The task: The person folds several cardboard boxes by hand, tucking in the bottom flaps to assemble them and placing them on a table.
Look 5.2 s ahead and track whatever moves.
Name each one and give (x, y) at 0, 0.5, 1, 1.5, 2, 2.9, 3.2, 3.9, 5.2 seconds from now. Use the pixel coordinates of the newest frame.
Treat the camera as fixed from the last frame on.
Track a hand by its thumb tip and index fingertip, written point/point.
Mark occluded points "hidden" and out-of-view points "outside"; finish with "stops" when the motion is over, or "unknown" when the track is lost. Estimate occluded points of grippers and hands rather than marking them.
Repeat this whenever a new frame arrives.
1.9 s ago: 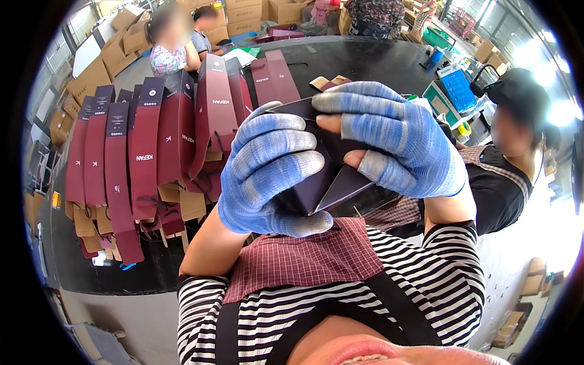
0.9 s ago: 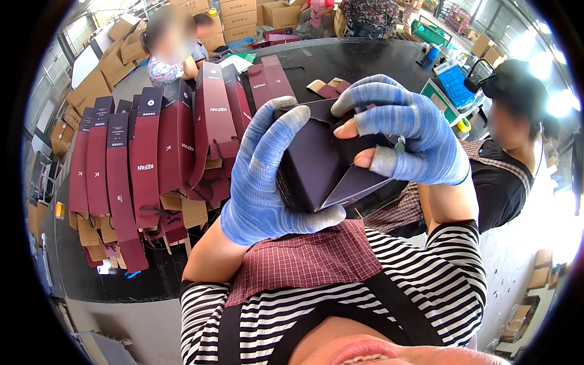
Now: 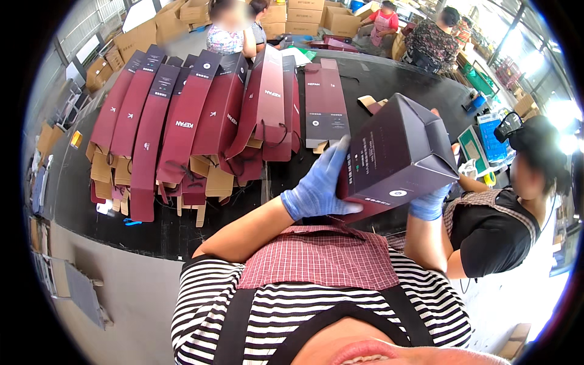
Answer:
maroon and navy cardboard box: (394, 160) (256, 89) (235, 109) (238, 105) (232, 106) stops
maroon and navy cardboard box: (326, 102) (326, 102) (326, 102) (329, 102) (352, 128) (357, 143) (350, 158) (336, 156) (368, 162)
left hand: (359, 209)/(345, 134) (265, 48)/(247, 31) (231, 106)/(228, 80) (237, 115)/(232, 87) (329, 168)/(341, 142) (337, 172)/(345, 123) (351, 174)/(357, 140) (313, 143)/(340, 95) (401, 112)/(400, 95)
right hand: (455, 145)/(426, 115) (375, 152)/(371, 145) (346, 144)/(345, 147) (346, 143)/(346, 144) (397, 144)/(391, 149) (498, 93)/(470, 76) (433, 67)/(415, 67) (419, 111)/(424, 98) (438, 193)/(462, 137)

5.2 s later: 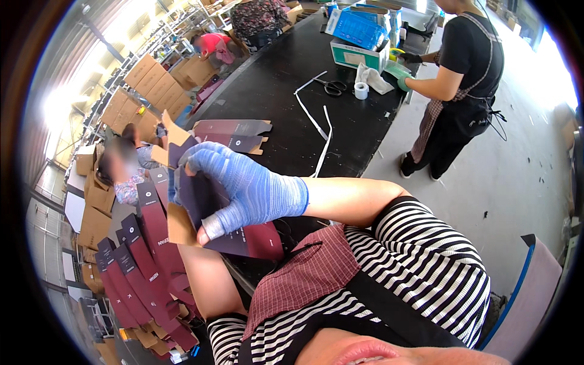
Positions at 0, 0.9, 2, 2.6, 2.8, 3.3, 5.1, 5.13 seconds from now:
maroon and navy cardboard box: (224, 214) (196, 186) (241, 132) (239, 129) (236, 131) (233, 127) (243, 131) (244, 132)
left hand: (191, 172)/(191, 151) (158, 166)/(137, 149) (246, 160)/(189, 128) (253, 161)/(209, 129) (252, 164)/(211, 132) (252, 167)/(212, 136) (262, 156)/(235, 126) (262, 156)/(233, 125)
right hand: (207, 241)/(189, 172) (188, 140)/(177, 133) (251, 84)/(233, 71) (251, 83)/(230, 61) (247, 87)/(228, 57) (248, 107)/(220, 56) (254, 106)/(237, 105) (254, 107)/(238, 105)

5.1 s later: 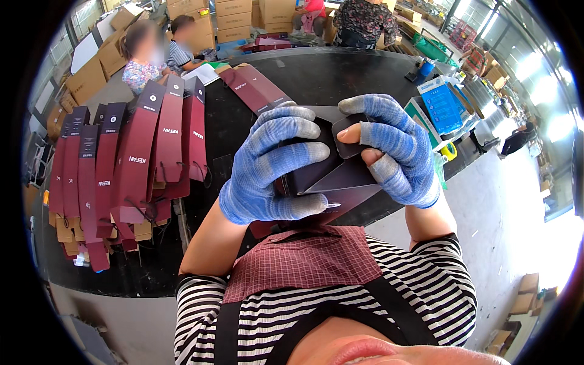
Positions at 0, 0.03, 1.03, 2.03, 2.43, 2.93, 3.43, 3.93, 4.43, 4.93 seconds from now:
maroon and navy cardboard box: (330, 169) (330, 169) (333, 164) (337, 165) (339, 164) (312, 159) (295, 115) (217, 121) (212, 119) (200, 120)
maroon and navy cardboard box: (255, 89) (255, 89) (255, 89) (255, 89) (255, 89) (255, 89) (255, 89) (266, 89) (266, 90) (301, 77)
left hand: (324, 204)/(327, 155) (324, 204)/(326, 154) (335, 207)/(337, 162) (330, 212)/(331, 162) (327, 213)/(325, 161) (340, 199)/(323, 128) (283, 173)/(253, 133) (241, 164)/(236, 152) (238, 161)/(230, 149) (280, 106)/(273, 83)
right hand: (365, 156)/(348, 135) (365, 157)/(349, 136) (367, 164)/(350, 145) (372, 172)/(355, 139) (383, 177)/(352, 138) (392, 196)/(388, 99) (353, 103)/(349, 91) (305, 133)/(311, 122) (312, 132)/(314, 133) (350, 100)/(346, 90)

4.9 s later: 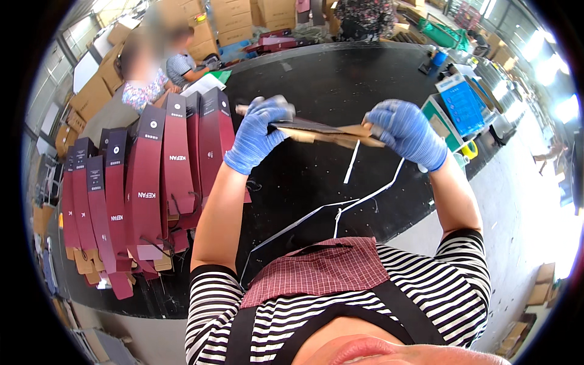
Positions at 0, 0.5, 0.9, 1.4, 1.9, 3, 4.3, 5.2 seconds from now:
maroon and navy cardboard box: (319, 132) (323, 147) (333, 199) (359, 273) (355, 283) (312, 212) (335, 245) (323, 251)
left hand: (293, 132)/(282, 106) (273, 156)/(263, 110) (321, 226)/(251, 105) (356, 254)/(236, 141) (344, 316)/(233, 153) (314, 268)/(285, 164) (357, 302)/(308, 173) (340, 296)/(290, 218)
right hand: (375, 125)/(369, 113) (399, 141)/(376, 81) (407, 181)/(320, 114) (378, 265)/(447, 100) (398, 278)/(432, 193) (374, 261)/(355, 227) (377, 272)/(366, 232) (380, 293)/(381, 253)

